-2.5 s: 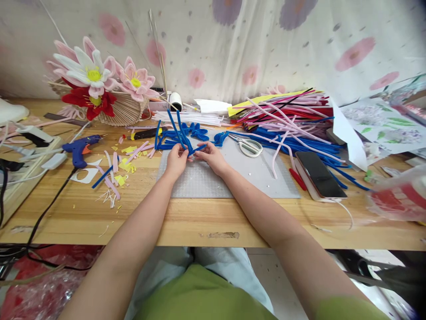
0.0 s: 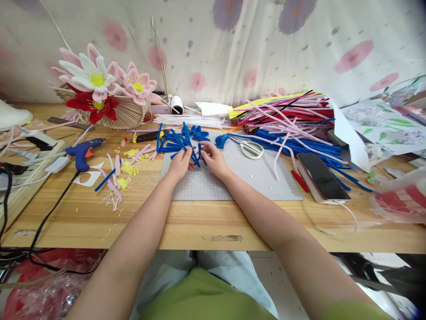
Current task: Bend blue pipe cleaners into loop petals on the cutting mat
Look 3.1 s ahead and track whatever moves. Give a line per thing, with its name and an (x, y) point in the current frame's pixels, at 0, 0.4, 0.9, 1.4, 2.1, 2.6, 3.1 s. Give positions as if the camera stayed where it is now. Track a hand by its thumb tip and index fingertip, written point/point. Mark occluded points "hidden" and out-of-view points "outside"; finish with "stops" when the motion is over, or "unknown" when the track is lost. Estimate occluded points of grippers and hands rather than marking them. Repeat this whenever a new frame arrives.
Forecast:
blue pipe cleaner bundle: (191, 150) (190, 153) (177, 150) (180, 152) (171, 149) (177, 148) (165, 150)
left hand: (193, 148)/(196, 149) (193, 148)/(193, 155) (175, 140)/(177, 147) (180, 144)/(178, 150) (164, 135)/(169, 145) (171, 136)/(176, 144) (155, 138)/(160, 145)
right hand: (201, 152)/(197, 145) (197, 158)/(190, 152) (193, 159)/(191, 153) (196, 154)/(198, 157) (194, 164)/(191, 164) (192, 156)/(192, 157) (188, 162)/(191, 169)

